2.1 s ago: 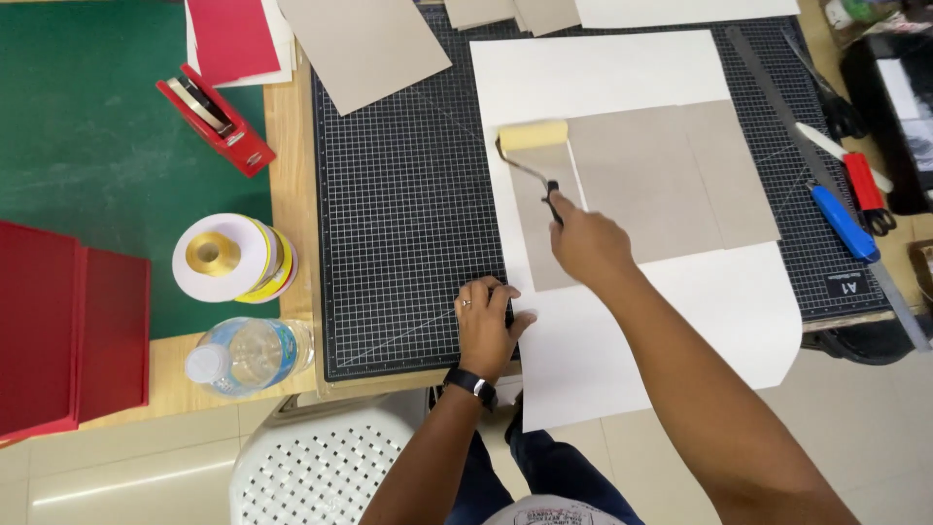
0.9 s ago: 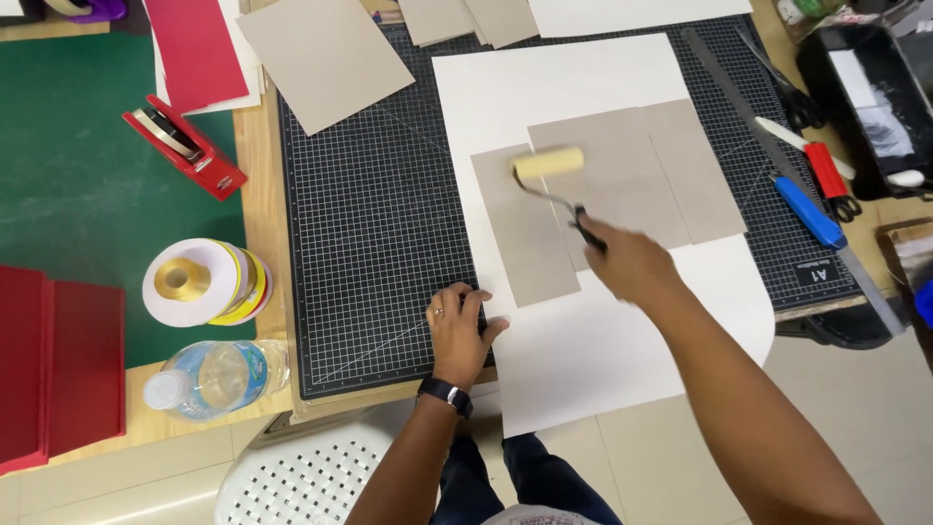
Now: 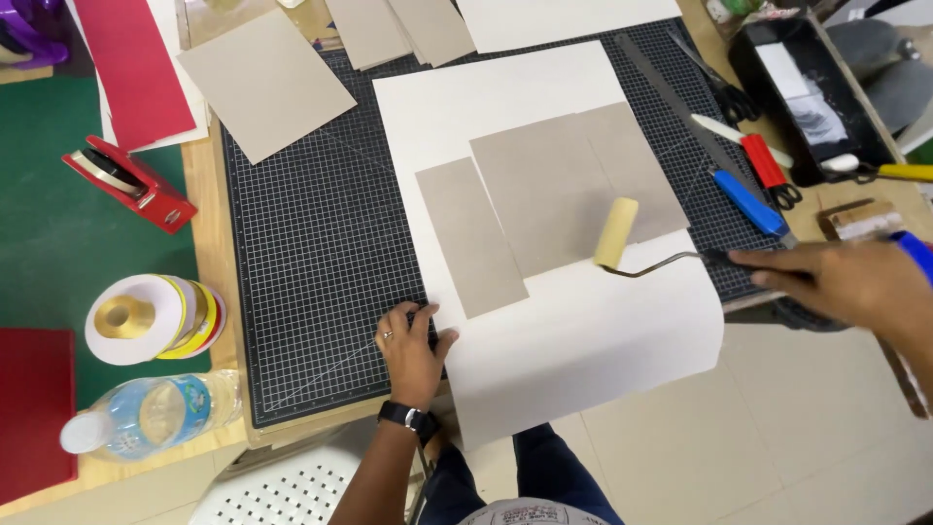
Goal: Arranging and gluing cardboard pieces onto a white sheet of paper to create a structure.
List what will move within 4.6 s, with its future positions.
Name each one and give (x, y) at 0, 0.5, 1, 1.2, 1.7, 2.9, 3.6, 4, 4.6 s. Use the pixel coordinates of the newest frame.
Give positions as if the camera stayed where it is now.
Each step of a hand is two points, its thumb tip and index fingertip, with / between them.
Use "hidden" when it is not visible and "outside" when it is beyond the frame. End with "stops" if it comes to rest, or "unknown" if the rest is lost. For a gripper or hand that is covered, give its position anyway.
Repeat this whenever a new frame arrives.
yellow glue roller with black handle: (615, 235) (572, 225) (611, 185) (523, 197) (593, 116) (660, 192) (847, 98) (813, 111) hidden
left hand: (455, 332)/(434, 308) (450, 336)/(429, 307) (445, 340)/(428, 308) (444, 341)/(428, 309) (446, 341)/(432, 301) (444, 340)/(432, 299) (480, 332)/(445, 297) (532, 294)/(464, 272) (524, 304)/(420, 286)
right hand: (762, 283)/(736, 254) (698, 197)/(662, 199) (729, 154)/(695, 155) (643, 174)/(613, 173) (652, 198)/(643, 174) (718, 294)/(712, 263) (881, 183)/(879, 165) (843, 182)/(846, 192) (578, 310)/(552, 284)

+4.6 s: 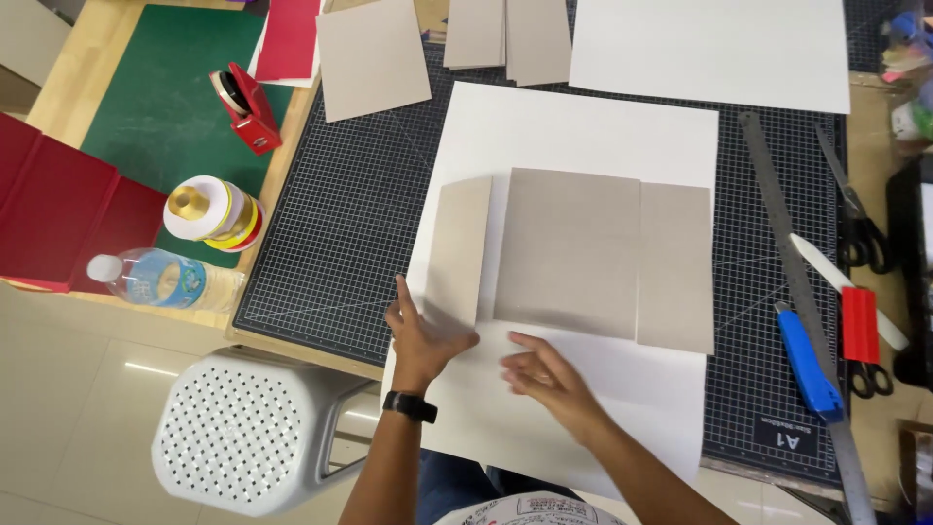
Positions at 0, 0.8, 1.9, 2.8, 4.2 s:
narrow grey cardboard strip: (459, 255) (462, 234) (462, 229) (461, 222) (460, 233)
left hand: (474, 340)/(395, 279) (409, 315)/(407, 268) (398, 263)/(417, 239) (396, 265)/(416, 238) (401, 253)/(421, 231)
right hand: (516, 372)/(515, 336) (415, 241)/(466, 229) (420, 245)/(471, 228) (420, 239)/(472, 224) (481, 256)/(518, 232)

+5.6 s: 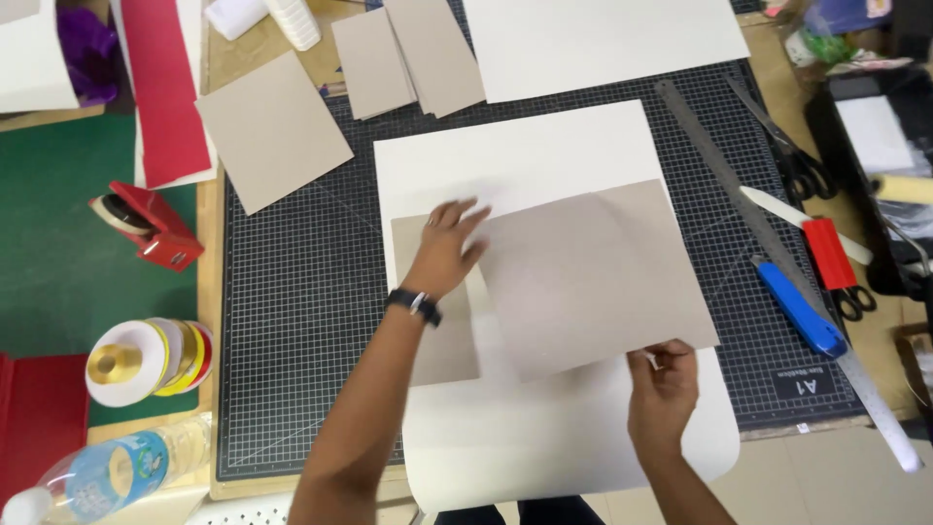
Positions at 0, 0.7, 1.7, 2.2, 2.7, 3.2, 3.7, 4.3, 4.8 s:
large grey cardboard panel: (583, 280) (580, 267) (590, 249) (563, 230) (544, 283) stops
left hand: (485, 250)/(490, 215) (473, 303)/(465, 251) (510, 308)/(482, 261) (471, 306)/(461, 267) (472, 307)/(465, 290) (470, 306)/(465, 288) (469, 307)/(465, 289) (463, 310)/(464, 290) (470, 327)/(469, 294)
right hand: (633, 356)/(656, 348) (630, 309)/(693, 266) (633, 253)/(674, 220) (651, 231)/(668, 197) (606, 271)/(613, 245) (601, 267)/(606, 244) stops

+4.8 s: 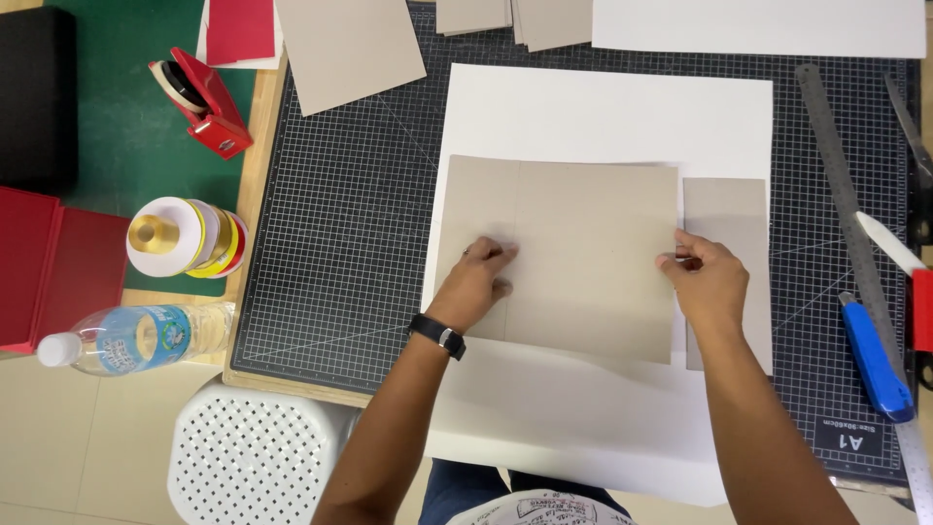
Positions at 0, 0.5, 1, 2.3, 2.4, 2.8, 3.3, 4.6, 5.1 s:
narrow grey cardboard strip: (727, 270) (727, 270) (727, 270) (727, 270) (727, 270) (727, 270) (727, 270) (738, 281) (777, 291)
left hand: (506, 289)/(514, 254) (499, 325)/(513, 262) (517, 245)/(521, 186) (513, 336)/(524, 241) (512, 337)/(524, 242) (528, 275)/(535, 203) (516, 343)/(538, 248) (652, 295)/(778, 287) (699, 306)/(847, 311)
right hand: (666, 263)/(679, 237) (660, 264)/(678, 237) (650, 268)/(676, 241) (603, 277)/(669, 241) (603, 278)/(668, 241) (602, 278)/(669, 241) (600, 280)/(655, 245) (680, 397)/(691, 370) (775, 441)/(804, 421)

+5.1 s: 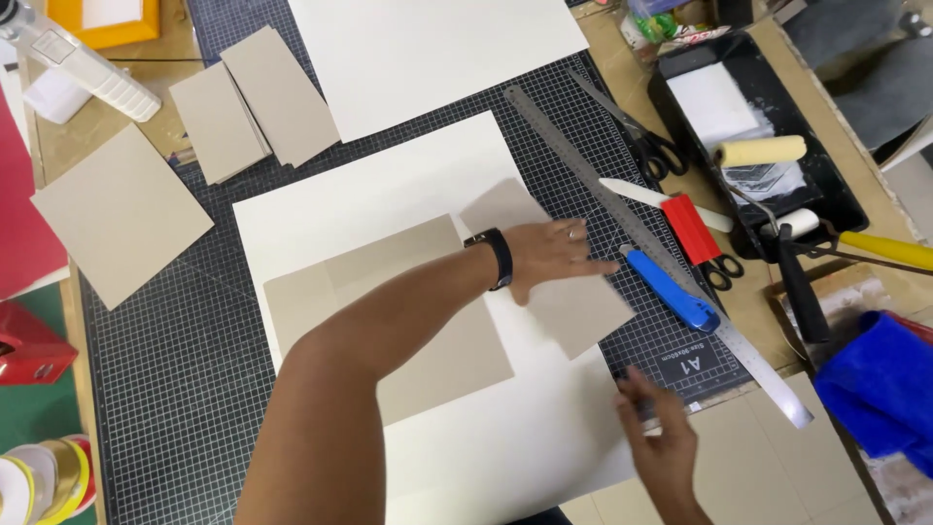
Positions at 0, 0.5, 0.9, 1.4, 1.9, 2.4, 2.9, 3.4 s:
narrow grey cardboard strip: (551, 274) (638, 263) (545, 271) (520, 265) stops
left hand: (524, 305)/(618, 260) (618, 319)/(610, 196) (549, 306)/(523, 214) (454, 234)/(454, 213) stops
right hand: (618, 399)/(631, 370) (599, 364)/(628, 288) (517, 348)/(547, 268) (493, 301)/(525, 249) (487, 300)/(520, 253) stops

